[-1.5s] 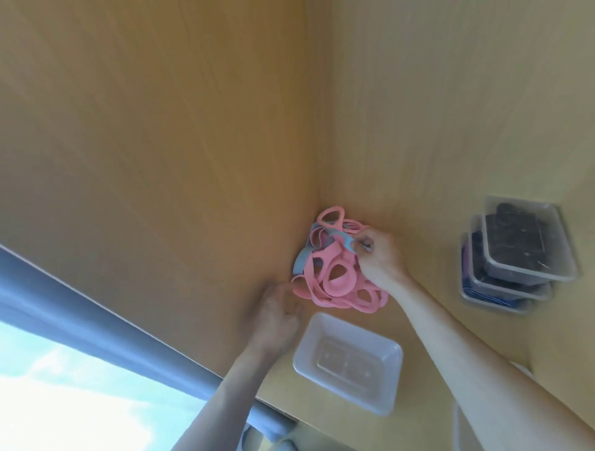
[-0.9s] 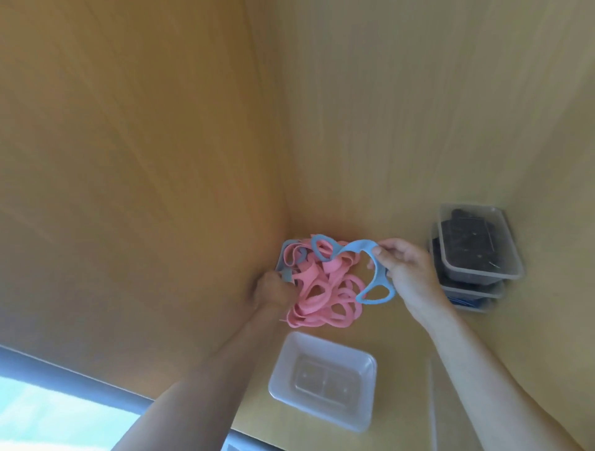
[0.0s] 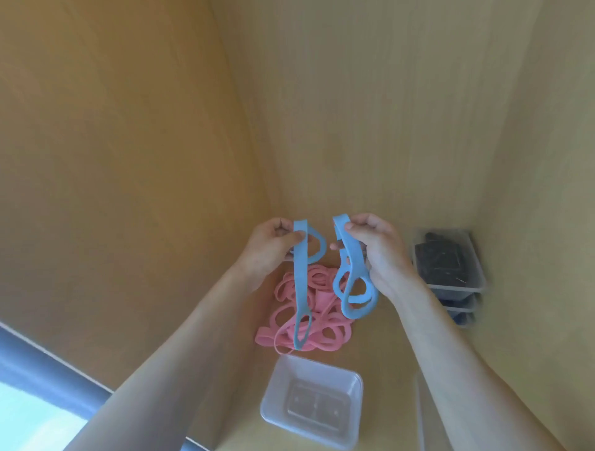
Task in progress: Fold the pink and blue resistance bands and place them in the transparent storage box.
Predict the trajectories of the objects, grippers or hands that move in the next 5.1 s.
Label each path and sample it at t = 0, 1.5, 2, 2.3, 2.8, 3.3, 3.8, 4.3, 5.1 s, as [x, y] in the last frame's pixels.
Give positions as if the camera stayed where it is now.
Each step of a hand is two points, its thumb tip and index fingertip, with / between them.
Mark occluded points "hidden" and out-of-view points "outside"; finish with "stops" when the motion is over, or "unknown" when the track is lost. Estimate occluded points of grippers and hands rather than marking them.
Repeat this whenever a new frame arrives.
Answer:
blue resistance band: [354, 265] [354, 287] [378, 303] [367, 305] [363, 305] [372, 313] stops
blue resistance band: [301, 274] [353, 288] [379, 305] [368, 306] [364, 306] [372, 313] stops
pink resistance band: hidden hidden hidden hidden [291, 309] [284, 310] [283, 295] [270, 290] [261, 249]
pink resistance band: hidden hidden hidden hidden hidden [310, 321] [314, 288] [299, 253] [296, 222]
left hand: [301, 236]/[300, 233] [345, 248]/[349, 253] [288, 288]/[298, 284] [289, 296]/[293, 299] [296, 303]/[293, 295] [280, 304]/[284, 296] [280, 299]/[279, 282] [265, 259]/[273, 252] [257, 181]/[263, 177]
right hand: [344, 228]/[347, 228] [356, 286]/[357, 287] [385, 299]/[386, 299] [379, 304]/[381, 297] [380, 325]/[379, 324] [310, 324]/[311, 334] [317, 278]/[322, 261] [303, 232]/[302, 223] [282, 161]/[288, 163]

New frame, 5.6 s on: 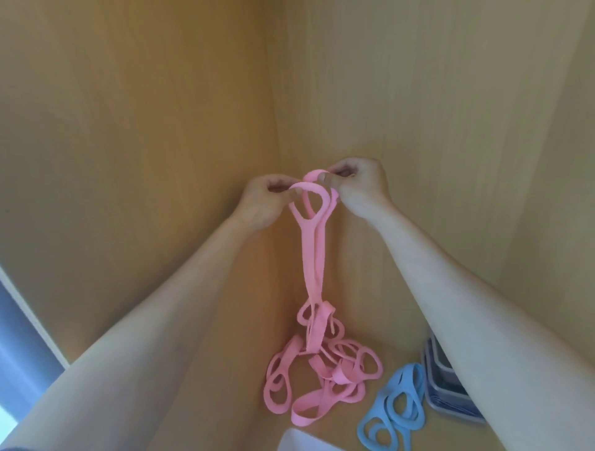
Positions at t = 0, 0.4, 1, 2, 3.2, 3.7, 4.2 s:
pink resistance band: [310, 260] [322, 246] [325, 241] [330, 226] [347, 282] [346, 282] [336, 286]
pink resistance band: [321, 256] [301, 232] [317, 242] [328, 226] [347, 282] [346, 282] [336, 286]
left hand: [298, 191]/[301, 187] [305, 170]/[309, 166] [314, 167]/[313, 155] [336, 259]/[343, 254] [341, 234]/[355, 236] [345, 224]/[355, 233] [334, 228]/[339, 235]
right hand: [320, 176]/[325, 177] [326, 153]/[329, 156] [335, 166]/[334, 160] [346, 125]/[340, 126] [362, 306]/[352, 303] unknown

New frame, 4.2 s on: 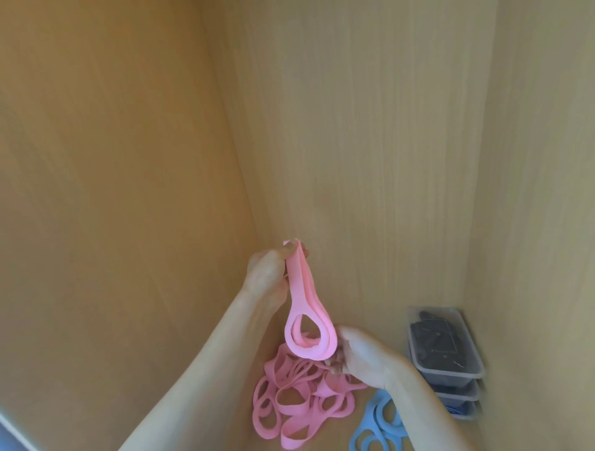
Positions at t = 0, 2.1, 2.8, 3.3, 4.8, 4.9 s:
pink resistance band: [306, 303] [306, 360] [318, 381] [309, 395] [313, 414] [315, 414]
pink resistance band: [306, 303] [306, 360] [318, 381] [309, 395] [313, 414] [315, 414]
left hand: [296, 247]/[302, 252] [285, 328]/[287, 316] [299, 358]/[313, 370] [308, 392]/[321, 384] [311, 407]/[319, 399] [311, 402]/[324, 399]
right hand: [326, 332]/[312, 337] [316, 402]/[311, 393] [321, 392]/[313, 366] [312, 400]/[306, 368] [325, 423]/[318, 399] [323, 420]/[317, 394]

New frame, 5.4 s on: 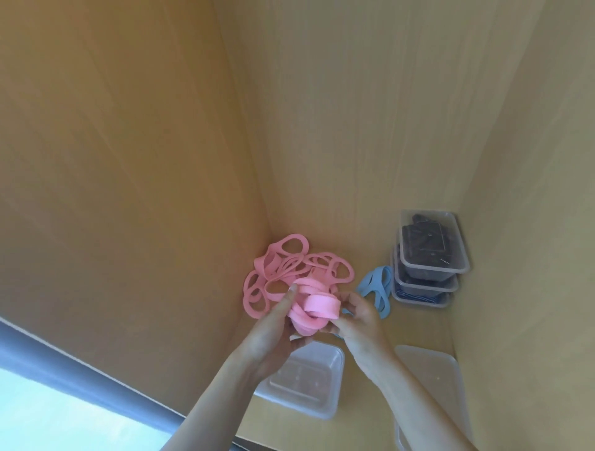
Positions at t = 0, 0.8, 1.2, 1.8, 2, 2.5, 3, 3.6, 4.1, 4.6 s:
pink resistance band: [312, 307] [298, 350] [303, 370] [305, 371] [310, 374] [310, 370] [310, 374] [305, 371] stops
pink resistance band: [312, 307] [298, 350] [303, 370] [305, 371] [310, 374] [310, 370] [310, 374] [305, 371] stops
transparent box lid: [432, 392] [432, 392] [432, 392] [432, 392] [432, 392] [374, 404] [386, 409] [313, 366] [203, 377] [212, 385]
left hand: [297, 284]/[318, 293] [280, 333]/[278, 328] [282, 373]/[291, 355] [298, 382]/[302, 354] [298, 381]/[302, 351] [297, 372]/[302, 348] [304, 381]/[305, 348] [297, 361]/[293, 312] [276, 340]/[267, 346] [267, 346]/[256, 323]
right hand: [320, 312]/[324, 308] [310, 351]/[317, 341] [308, 365]/[316, 364] [308, 376]/[313, 356] [313, 370]/[329, 360] [383, 414]/[392, 415] [400, 410]/[405, 418] [384, 397]/[388, 404] [357, 356]/[359, 351] [339, 357]/[340, 356]

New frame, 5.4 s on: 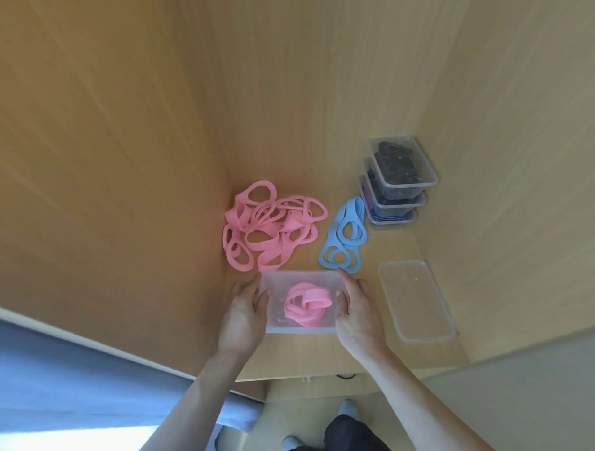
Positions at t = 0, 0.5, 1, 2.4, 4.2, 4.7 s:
pink resistance band: [308, 304] [308, 304] [308, 304] [311, 282] [403, 156] [396, 152]
pink resistance band: [308, 304] [308, 304] [308, 304] [311, 282] [403, 156] [396, 152]
transparent storage box: [303, 303] [306, 301] [300, 300] [299, 281] [411, 150] [403, 144]
transparent box lid: [303, 301] [306, 300] [301, 299] [301, 273] [413, 143] [405, 137]
transparent storage box: hidden hidden hidden [292, 314] [305, 296] [303, 294]
left hand: [264, 290]/[261, 269] [265, 292]/[269, 266] [264, 287]/[272, 265] [290, 285]/[277, 253] [298, 335]/[277, 272] [281, 308]/[252, 270]
right hand: [342, 290]/[341, 266] [345, 288]/[343, 265] [325, 291]/[322, 266] [309, 295]/[321, 260] [391, 183]/[404, 149] [396, 179]/[403, 146]

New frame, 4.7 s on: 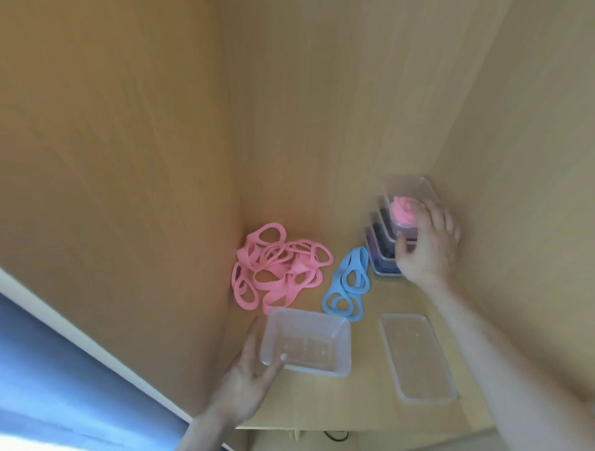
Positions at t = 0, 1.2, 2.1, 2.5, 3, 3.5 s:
blue resistance band: [348, 285] [352, 282] [344, 254] [361, 248] [436, 197] [511, 39]
blue resistance band: [348, 285] [352, 282] [363, 241] [381, 234] [416, 189] [530, 40]
left hand: [285, 354]/[259, 311] [276, 346]/[254, 324] [273, 330]/[256, 319] [274, 301]/[272, 289] [410, 81]/[394, 53] outside
right hand: [403, 236]/[410, 207] [351, 318]/[349, 312] [385, 199]/[383, 208] [403, 170]/[402, 183] [469, 26]/[458, 49] outside

